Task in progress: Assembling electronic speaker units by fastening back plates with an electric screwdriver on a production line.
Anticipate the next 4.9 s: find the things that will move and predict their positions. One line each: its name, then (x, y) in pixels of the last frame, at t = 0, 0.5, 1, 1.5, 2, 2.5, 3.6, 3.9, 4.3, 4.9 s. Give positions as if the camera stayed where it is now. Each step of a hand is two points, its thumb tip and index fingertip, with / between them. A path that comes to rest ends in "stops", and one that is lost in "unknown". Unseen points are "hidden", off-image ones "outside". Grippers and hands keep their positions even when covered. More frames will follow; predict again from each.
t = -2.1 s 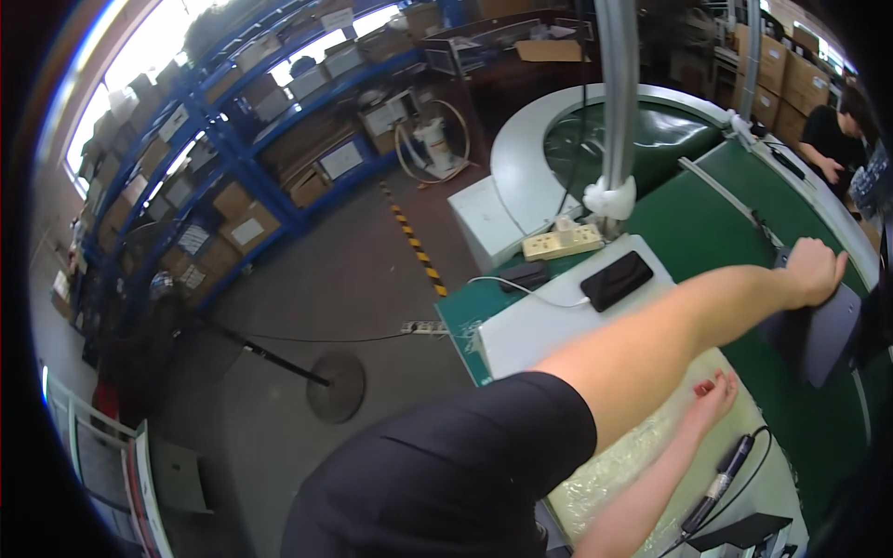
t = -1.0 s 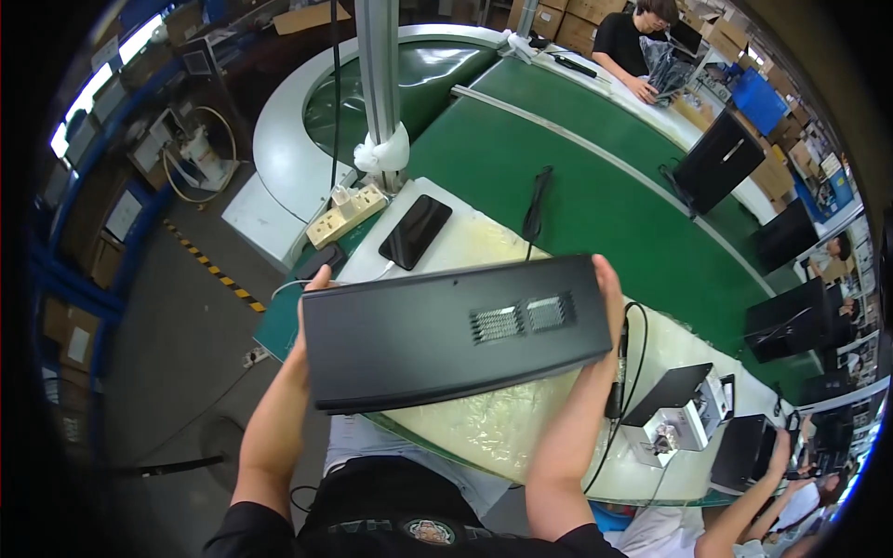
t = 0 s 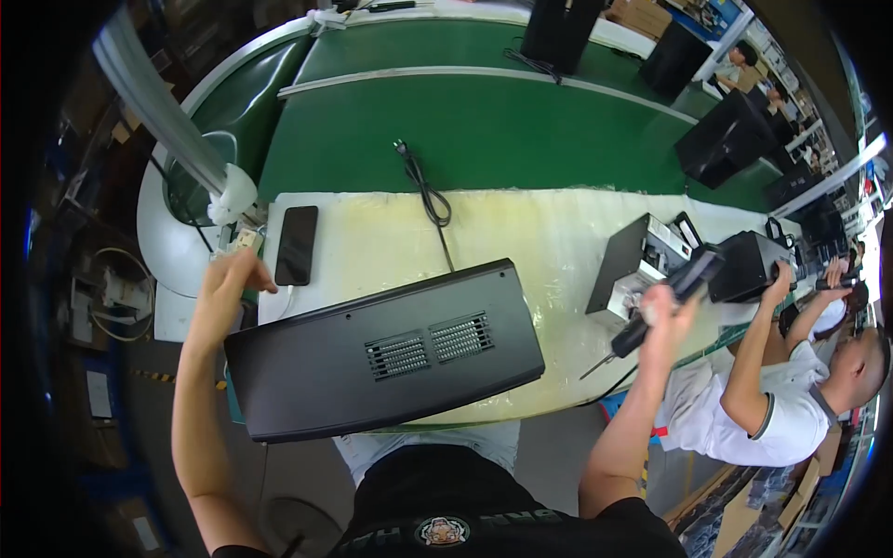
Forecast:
black speaker unit with power cord: (388, 354) (410, 357) (396, 376) (402, 392) (397, 373) (389, 355) (414, 369) (413, 373) (402, 367) (402, 370)
black corded electric screwdriver: (667, 301) (733, 310) (676, 253) (386, 145) (524, 130) (744, 294) (317, 277) (179, 265) (180, 263) (115, 301)
left hand: (250, 256)/(264, 284) (495, 316)/(484, 261) (494, 314)/(478, 270) (500, 315)/(481, 277) (491, 314)/(472, 276) (341, 352)/(339, 297) (400, 347)/(377, 297) (403, 347)/(376, 306) (392, 324)/(382, 302) (382, 318)/(369, 311)
right hand: (660, 289)/(671, 274) (733, 299)/(757, 299) (765, 256)/(761, 217) (659, 130)/(649, 95) (587, 159)/(609, 111) (741, 280)/(771, 282) (845, 310)/(687, 84) (441, 223)/(496, 22) (618, 291)/outside (380, 457)/(564, 40)

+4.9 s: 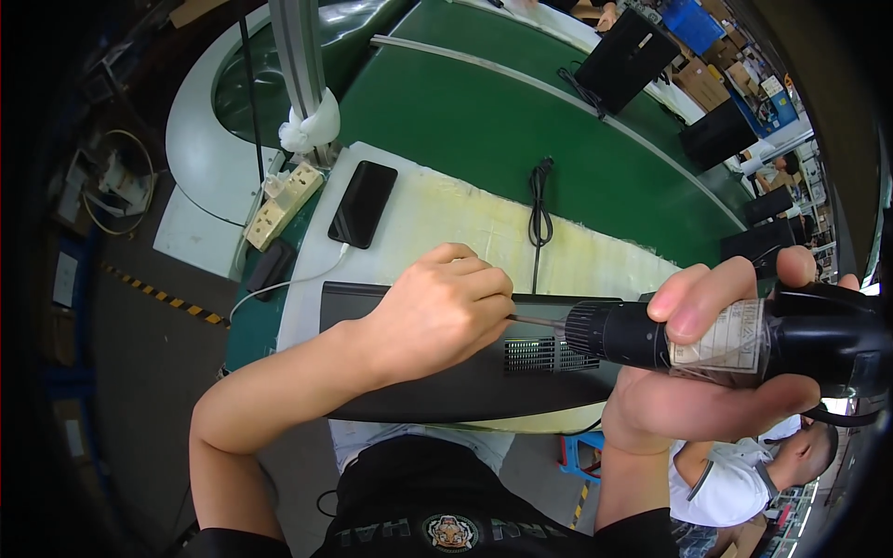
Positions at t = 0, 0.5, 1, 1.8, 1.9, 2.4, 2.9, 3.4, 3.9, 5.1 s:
black speaker unit with power cord: (472, 371) (473, 369) (470, 371) (467, 370) (470, 371) (472, 353) (530, 341) (646, 324) stops
black corded electric screwdriver: (726, 339) (719, 349) (710, 331) (668, 261) (675, 257) (776, 387) (731, 384) (796, 372) (866, 243) (865, 270)
left hand: (498, 322)/(493, 313) (500, 328)/(487, 317) (508, 340)/(503, 286) (504, 348)/(467, 311) (506, 348)/(468, 310) (336, 245)/(361, 281) (556, 94)/(507, 162) (719, 312)/(700, 231) (717, 319)/(697, 238) (729, 285)/(680, 231)
right hand: (807, 408)/(817, 267) (780, 445)/(815, 289) (751, 412)/(794, 246) (694, 304)/(662, 174) (686, 307)/(647, 178) (814, 399)/(814, 352) (732, 375)/(751, 380) (817, 368)/(821, 358) unknown

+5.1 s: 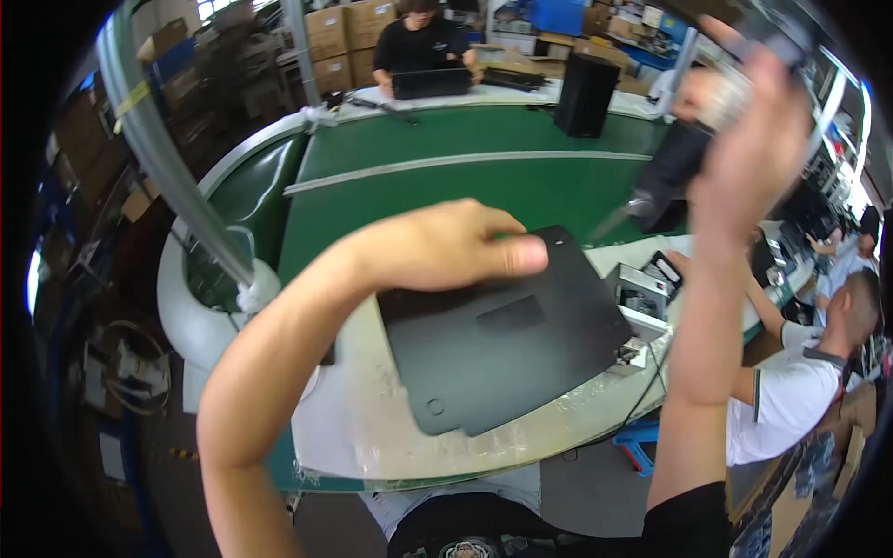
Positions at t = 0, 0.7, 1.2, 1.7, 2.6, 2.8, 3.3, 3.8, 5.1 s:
black speaker unit with power cord: (500, 332) (465, 327) (478, 348) (475, 346) (480, 360) (475, 358) (478, 342) (472, 352) (451, 393)
black corded electric screwdriver: (719, 109) (704, 318) (729, 313) (546, 192) (487, 191) (479, 186) (707, 320) (681, 319) (357, 313)
left hand: (543, 259)/(511, 235) (373, 224)/(396, 251) (499, 247)/(492, 273) (476, 332)/(445, 319) (481, 337)/(455, 314) (471, 338)/(445, 314) (376, 393)/(362, 367) (397, 393)/(384, 371) (413, 392)/(396, 373)
right hand: (758, 54)/(734, 49) (698, 310)/(723, 304) (749, 302)/(757, 278) (551, 173)/(574, 147) (475, 200)/(491, 161) (469, 192)/(491, 151) (704, 309)/(734, 303) (713, 300)/(699, 264) (329, 343)/(366, 250)

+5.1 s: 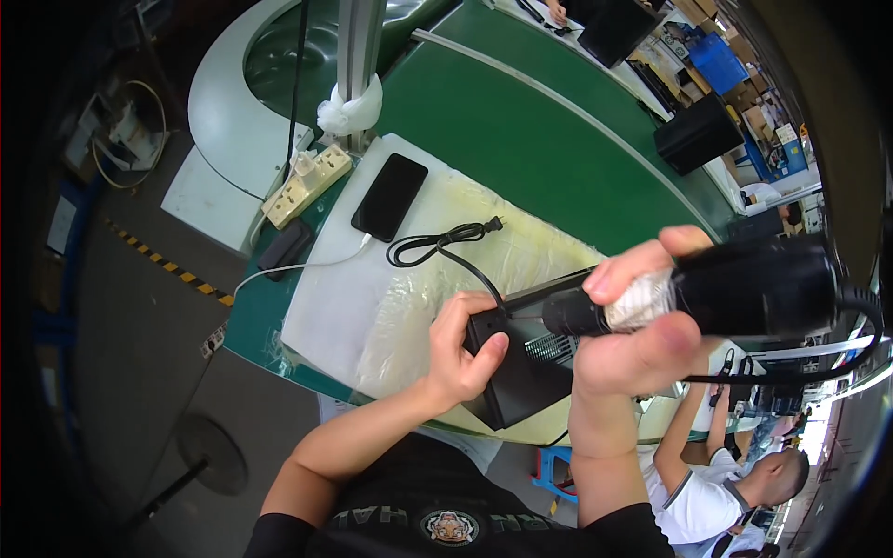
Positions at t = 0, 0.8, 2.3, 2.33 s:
black speaker unit with power cord: (547, 363) (569, 321) (531, 368) (531, 369)
black corded electric screwdriver: (684, 294) (711, 414) (668, 298) (667, 299)
left hand: (503, 339)/(493, 308) (470, 321)/(463, 284) (507, 338)/(498, 304) (505, 337)/(496, 303)
right hand: (691, 329)/(684, 219) (716, 407)/(732, 419) (670, 355)/(649, 226) (664, 358)/(649, 227)

